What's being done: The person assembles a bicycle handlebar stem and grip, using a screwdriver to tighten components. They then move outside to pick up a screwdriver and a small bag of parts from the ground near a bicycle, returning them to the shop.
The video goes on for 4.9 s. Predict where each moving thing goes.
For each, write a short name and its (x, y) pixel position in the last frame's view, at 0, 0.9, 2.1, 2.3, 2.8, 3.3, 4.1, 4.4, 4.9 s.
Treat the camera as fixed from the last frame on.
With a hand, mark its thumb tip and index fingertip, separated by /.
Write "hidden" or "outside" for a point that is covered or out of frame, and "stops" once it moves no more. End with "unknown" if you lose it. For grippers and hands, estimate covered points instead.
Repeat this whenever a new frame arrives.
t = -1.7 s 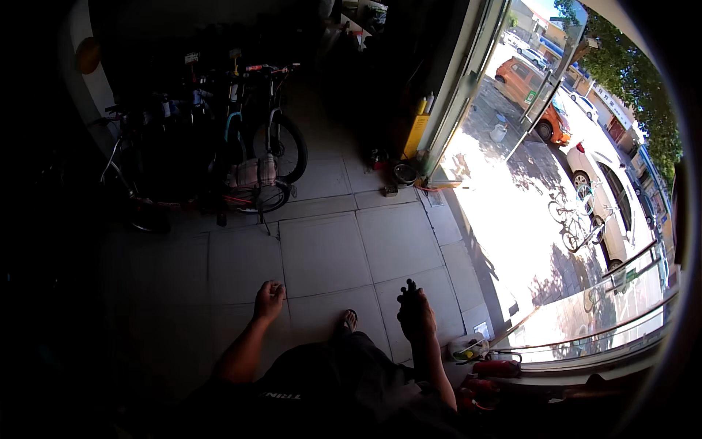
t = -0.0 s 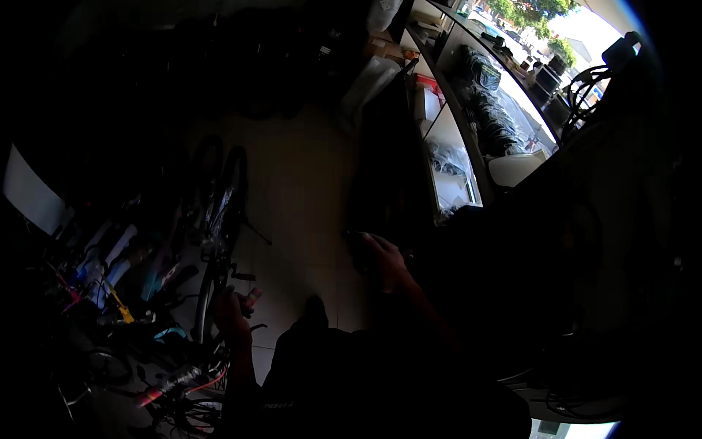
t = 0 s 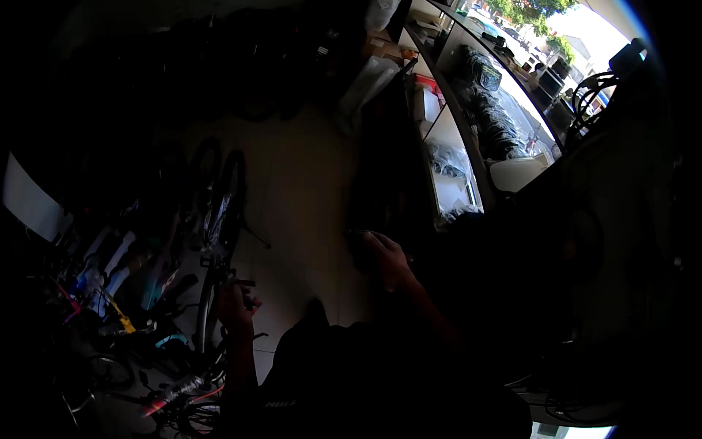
black bicycle component: (359, 248) (360, 81) (397, 67) (395, 63) (377, 64) hidden hidden hidden hidden
white woven sack: (365, 90) (365, 90) (385, 72) (384, 72) (381, 63) (381, 57) (381, 54) (385, 63) (385, 63)
left hand: (239, 292)/(245, 289) (277, 104)/(275, 106) (379, 75)/(376, 71) (370, 75)/(370, 76) (346, 63)/(348, 65) (348, 62)/(350, 63) (351, 75)/(360, 72) (335, 105)/(337, 106) (371, 143)/(371, 146)
right hand: (372, 237)/(363, 237) (364, 74)/(359, 79) (401, 64)/(398, 69) (397, 60)/(396, 66) (378, 58)/(378, 66) (386, 85)/(387, 94) (304, 144)/(300, 152) (298, 166)/(294, 172) (315, 183)/(311, 193)

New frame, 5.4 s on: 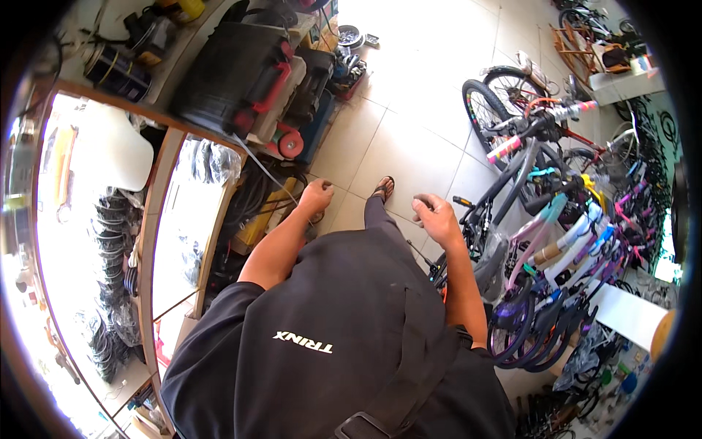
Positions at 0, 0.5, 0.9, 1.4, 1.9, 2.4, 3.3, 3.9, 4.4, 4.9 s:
left hand: (330, 188)/(327, 187) (310, 208)/(307, 215) (333, 101)/(331, 108) (375, 33)/(372, 39) (382, 27)/(378, 34) outside outside outside outside outside
right hand: (417, 202)/(416, 200) (416, 62)/(413, 69) (450, 30)/(448, 38) outside/(457, 1) outside outside outside outside outside outside

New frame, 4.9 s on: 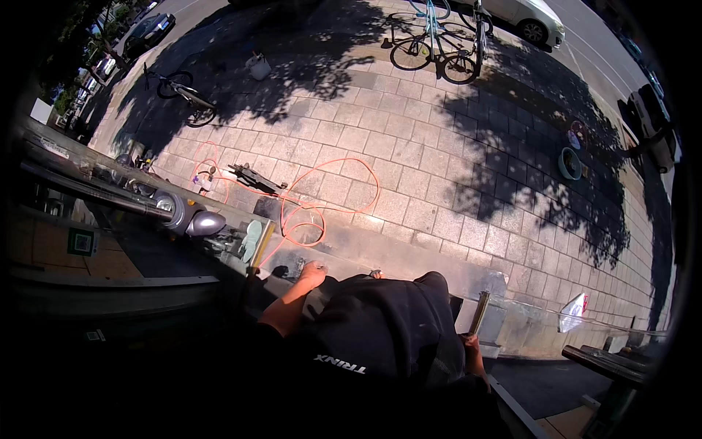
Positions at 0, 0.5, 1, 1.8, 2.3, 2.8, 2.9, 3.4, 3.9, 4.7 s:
left hand: (324, 271)/(322, 271) (335, 263)/(333, 267) (362, 214)/(359, 217) (340, 143)/(341, 146) (316, 104)/(319, 107) (274, 63)/(273, 67) (287, 67)/(289, 71) (280, 53)/(283, 57) (247, 42)/(248, 46) (229, 55)/(230, 59)
right hand: (456, 337)/(456, 336) (474, 245)/(473, 248) (476, 212)/(475, 215) (407, 87)/(408, 90) (378, 60)/(378, 59) (348, 36)/(350, 37) (338, 29)/(340, 31) (300, 15)/(304, 16) (276, 15)/(278, 15) (228, 36)/(228, 37)

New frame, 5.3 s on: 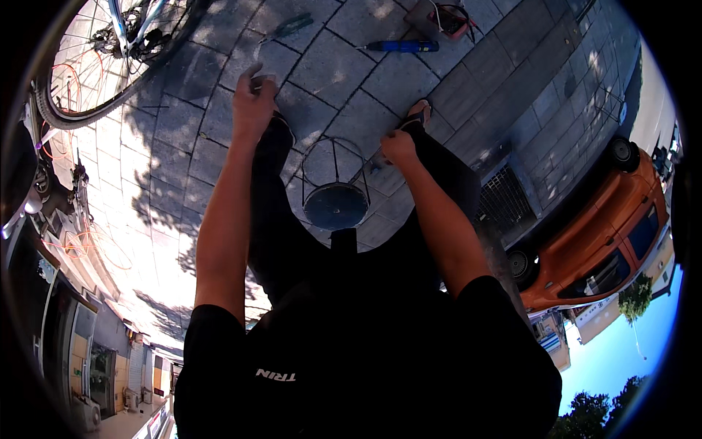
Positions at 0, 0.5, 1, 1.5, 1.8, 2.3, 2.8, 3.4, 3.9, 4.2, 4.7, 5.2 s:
red multimeter with battery pack and wires: (442, 20) (442, 20) (442, 20) (442, 20) (442, 20) (442, 20) (442, 20) (442, 20) (432, 17) (433, 16) (381, 14) (312, 75)
small black hand tool: hidden hidden hidden (341, 84) (290, 98) (219, 196) hidden hidden hidden hidden hidden hidden
left hand: (270, 78)/(260, 66) (306, 79)/(298, 55) (327, 79)/(323, 55) (314, 86)/(310, 60) (298, 96)/(297, 79) (218, 193)/(219, 186) (227, 201)/(231, 195) (173, 187)/(167, 181) (265, 65)/(244, 44) (261, 64)/(244, 45) (257, 71)/(241, 53) (260, 84)/(247, 65)
right hand: (380, 141)/(382, 141) (368, 173)/(382, 172) (367, 158)/(370, 157) (347, 79)/(350, 76) (290, 108)/(294, 93) (374, 61)/(374, 51) (398, 41)/(395, 35) (439, 43)/(441, 39) (439, 5)/(447, 1) outside outside (317, 63)/(320, 58)

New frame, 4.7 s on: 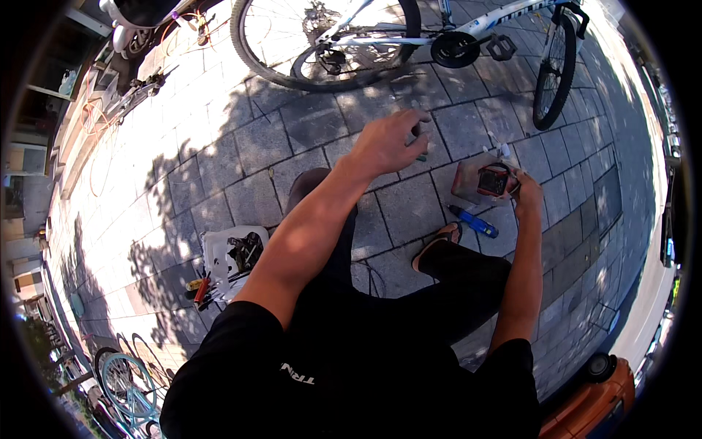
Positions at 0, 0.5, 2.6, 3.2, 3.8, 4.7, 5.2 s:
red multimeter with battery pack and wires: (488, 181) (417, 192) (385, 225) (381, 219) (375, 226) (384, 209) (376, 213)
green-handled pliers: (422, 156) (422, 156) (400, 152) (415, 168) (414, 177) stops
blue electric screwdriver: (473, 221) (473, 221) (473, 221) (473, 221) (474, 225) (490, 130) (501, 156)
left hand: (430, 138)/(427, 119) (414, 153)/(413, 133) (385, 264)/(382, 265) (381, 262)/(384, 259) (386, 268)/(384, 262) (378, 230)/(388, 229) (372, 229)/(369, 219)
right hand: (521, 174)/(515, 175) (432, 184)/(432, 184) (414, 167)/(419, 157) (406, 187)/(418, 189) (469, 215)/(464, 223) (473, 149)/(477, 154) (465, 187)/(470, 194)

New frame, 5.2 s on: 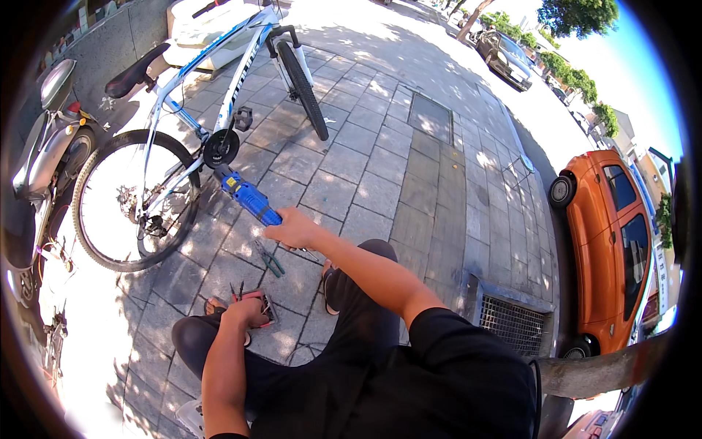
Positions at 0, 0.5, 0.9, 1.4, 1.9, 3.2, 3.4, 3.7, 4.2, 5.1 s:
red multimeter with battery pack and wires: (259, 305) (250, 309) (250, 309) (250, 309) (250, 309) (250, 309) (250, 309) (250, 309) (259, 312) (232, 256)
blue electric screwdriver: (248, 196) (183, 266) (152, 420) (230, 421) (212, 408) stops
left hand: (266, 317)/(260, 313) (216, 257)/(233, 244) (152, 382)/(161, 374) (228, 407)/(233, 404) (215, 401)/(222, 408) (227, 382)/(228, 379) (204, 386)/(205, 384) (176, 400)/(174, 398) (139, 334)/(134, 321) (174, 296)/(166, 295)
right hand: (267, 233)/(277, 233) (237, 274)/(237, 254) (246, 229)/(240, 221) (305, 190)/(303, 190) (309, 194)/(308, 194) (282, 233)/(283, 230) (262, 280)/(259, 272) (254, 333)/(252, 327) (238, 299)/(239, 303) (247, 253)/(243, 258)

